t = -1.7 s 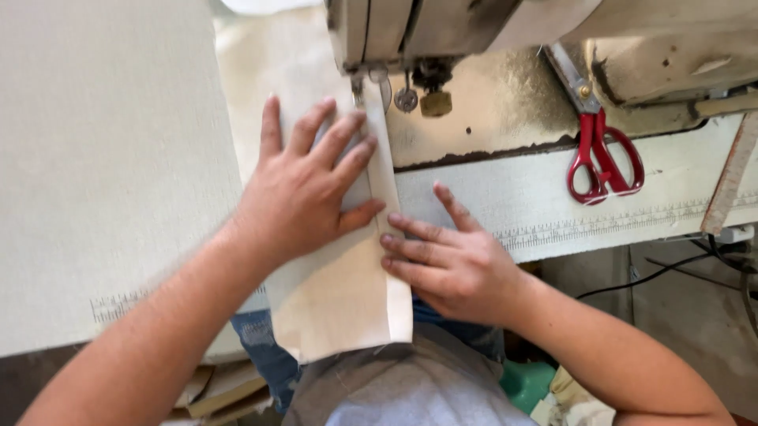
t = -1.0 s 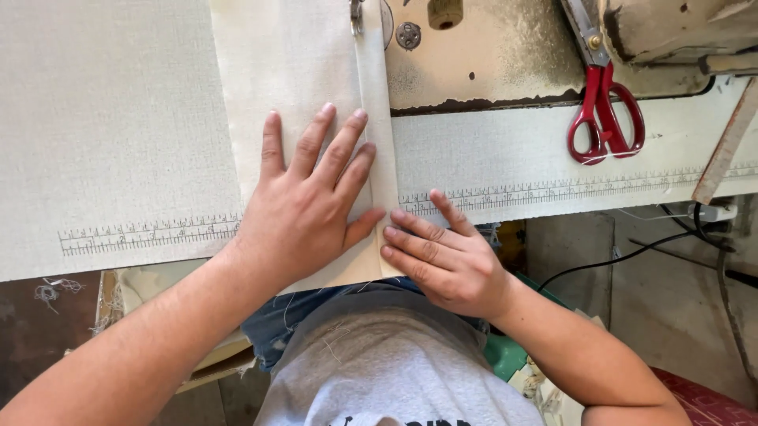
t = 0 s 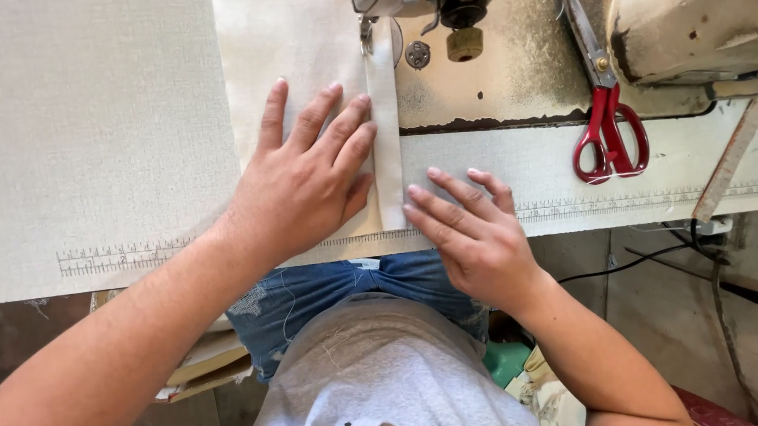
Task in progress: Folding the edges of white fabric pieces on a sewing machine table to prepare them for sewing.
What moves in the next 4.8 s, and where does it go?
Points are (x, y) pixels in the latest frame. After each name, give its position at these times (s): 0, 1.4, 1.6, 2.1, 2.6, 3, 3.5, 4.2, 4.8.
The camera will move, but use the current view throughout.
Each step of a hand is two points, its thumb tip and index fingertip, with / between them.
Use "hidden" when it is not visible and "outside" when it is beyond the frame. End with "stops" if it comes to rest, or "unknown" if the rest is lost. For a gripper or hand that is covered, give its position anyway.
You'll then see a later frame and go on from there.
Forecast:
white fabric piece: (308, 77) (335, 20) (332, 6) outside (283, 14) (213, 37) hidden hidden hidden
stack of white fabric pieces: hidden hidden hidden hidden hidden (149, 293) (149, 293) (169, 296) (168, 292)
left hand: (374, 175)/(370, 125) (374, 103)/outside (369, 70)/outside (355, 24)/outside unknown
right hand: (437, 226)/(404, 211) (419, 127)/(378, 103) (425, 100)/(372, 68) (699, 91)/(706, 73) (492, 199)/(493, 163) (266, 292)/(226, 230) (240, 277)/(182, 222) (278, 274)/(224, 216) (277, 270)/(218, 212)

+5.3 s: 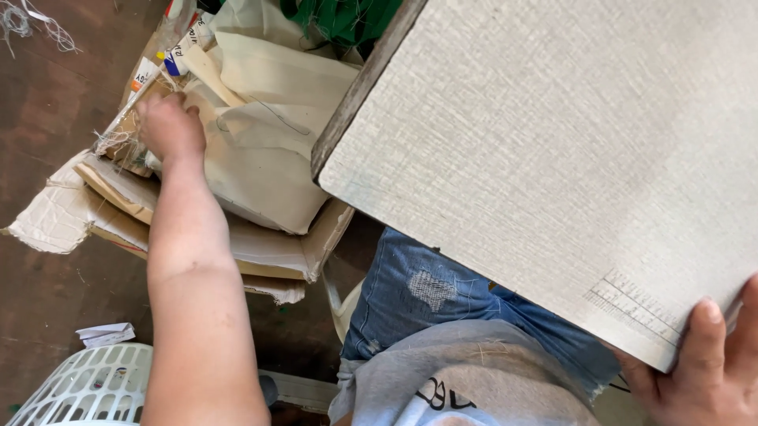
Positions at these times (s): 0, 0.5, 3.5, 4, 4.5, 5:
white fabric piece: hidden hidden hidden outside (753, 302) outside
stack of white fabric pieces: (255, 160) (258, 161) (572, 30) outside stops
left hand: (185, 107)/(181, 97) (196, 112)/(190, 110) unknown

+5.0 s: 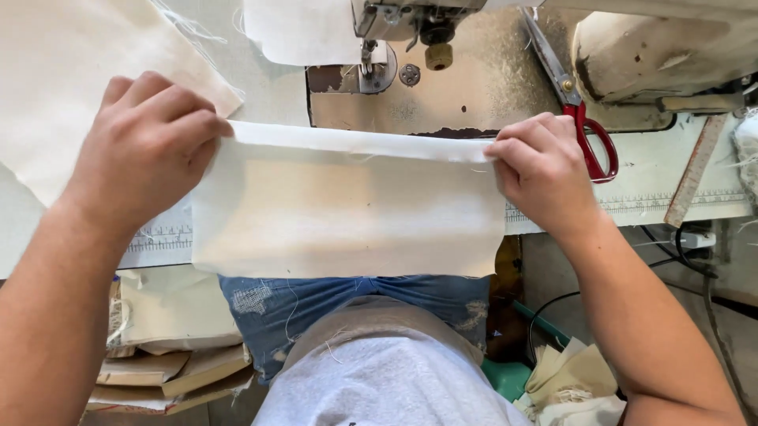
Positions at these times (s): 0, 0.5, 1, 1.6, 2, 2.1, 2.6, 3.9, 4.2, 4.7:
white fabric piece: (349, 199) (347, 198) (345, 202) (323, 212) (333, 195) (327, 189) (325, 175) (320, 163) (321, 170) (330, 211)
left hand: (223, 118)/(216, 138) (233, 144)/(235, 115) (220, 128)/(225, 129) (259, 169)/(233, 155) (386, 196)/(375, 135) (384, 195)/(377, 131) (374, 164)/(373, 100) (380, 197)/(376, 148) (370, 291)/(349, 239) (364, 191)/(361, 163)
right hand: (497, 144)/(491, 154) (479, 165)/(490, 161) (491, 174)/(493, 171) (481, 252)/(479, 235) (386, 314)/(376, 294) (390, 292)/(382, 271) (373, 161)/(373, 99) (616, 149)/(626, 132) (446, 248)/(446, 240) (396, 287)/(372, 275)

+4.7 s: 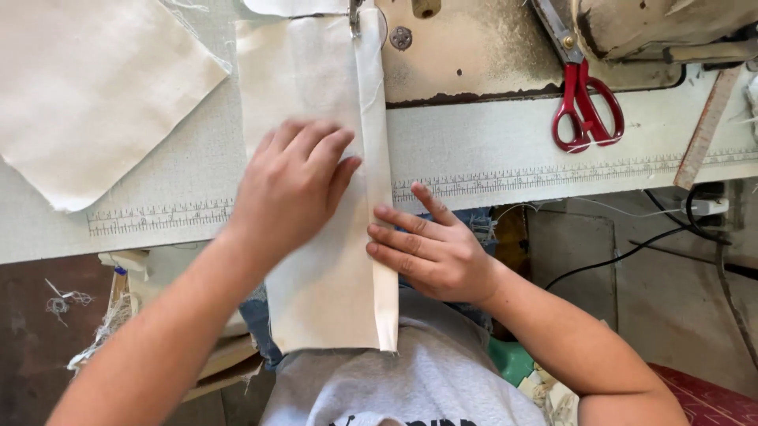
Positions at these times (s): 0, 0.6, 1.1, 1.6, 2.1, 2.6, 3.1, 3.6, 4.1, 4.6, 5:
white fabric piece: (320, 183) (324, 154) (317, 146) (318, 139) (317, 105) (294, 82) (279, 102) (307, 106) (312, 95) (307, 58) (304, 70)
left hand: (356, 164)/(351, 134) (378, 155)/(369, 96) (371, 156)/(346, 92) (375, 161)/(357, 99) (374, 133)/(356, 70) (329, 116)/(305, 100) (332, 186)/(317, 170) (372, 189)/(352, 156) (380, 191)/(367, 124) (377, 152)/(363, 87) (379, 166)/(363, 104)
right hand: (393, 261)/(368, 249) (398, 235)/(374, 223) (381, 62)/(386, 64) (378, 137)/(373, 85) (368, 122)/(364, 57) (470, 114)/(460, 45) (586, 274)/(564, 238) (385, 231)/(373, 225) (398, 238)/(378, 226) (389, 193)/(374, 180) (415, 197)/(391, 184)

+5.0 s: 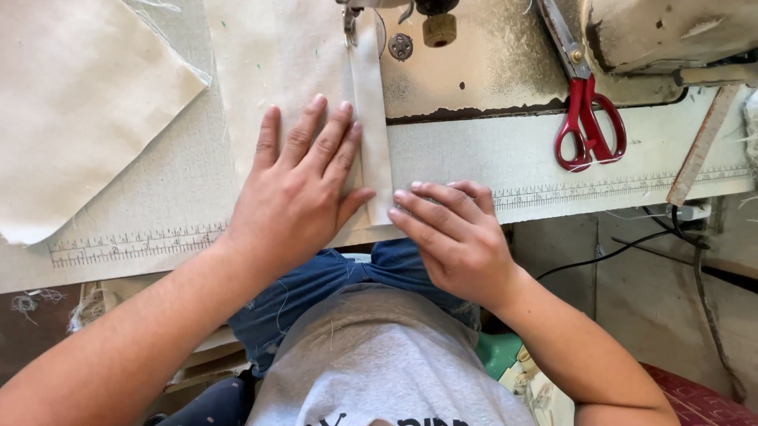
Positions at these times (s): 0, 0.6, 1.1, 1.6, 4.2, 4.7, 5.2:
white fabric piece: (296, 89) (297, 77) (300, 64) (292, 16) outside stops
white fabric piece: hidden hidden hidden hidden hidden outside (373, 154)
left hand: (376, 191)/(360, 123) (373, 204)/(362, 141) (371, 209)/(355, 139) (363, 145)/(347, 74) unknown
right hand: (415, 229)/(390, 214) (404, 236)/(374, 218) (403, 230)/(374, 210) (393, 168)/(367, 147) outside (153, 70)/(168, 67) (483, 67)/(495, 49)

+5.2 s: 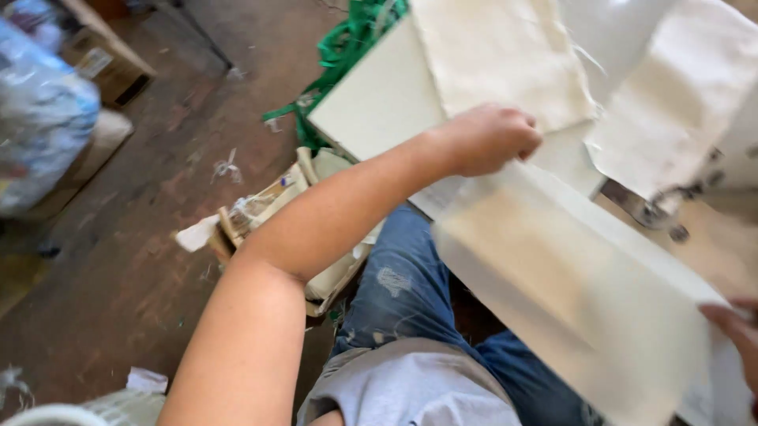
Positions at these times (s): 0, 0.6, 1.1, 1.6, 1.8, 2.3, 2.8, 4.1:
white fabric piece: (586, 290) (575, 278) (551, 272) (558, 275) (545, 257) (576, 259) (570, 249) (572, 242)
left hand: (500, 143)/(515, 159) (524, 168)/(515, 177) (530, 170)/(531, 169) (529, 169)/(533, 182) (542, 186)/(541, 156) (614, 284)/(628, 262) (616, 263)/(634, 233) (541, 347)/(563, 299)
right hand: (706, 306)/(721, 303) (729, 318)/(712, 326) (674, 349)/(686, 354) (668, 389)/(661, 370) (631, 382)/(628, 367) (604, 341)/(605, 325) (604, 268)/(647, 229) (627, 361)/(640, 353)

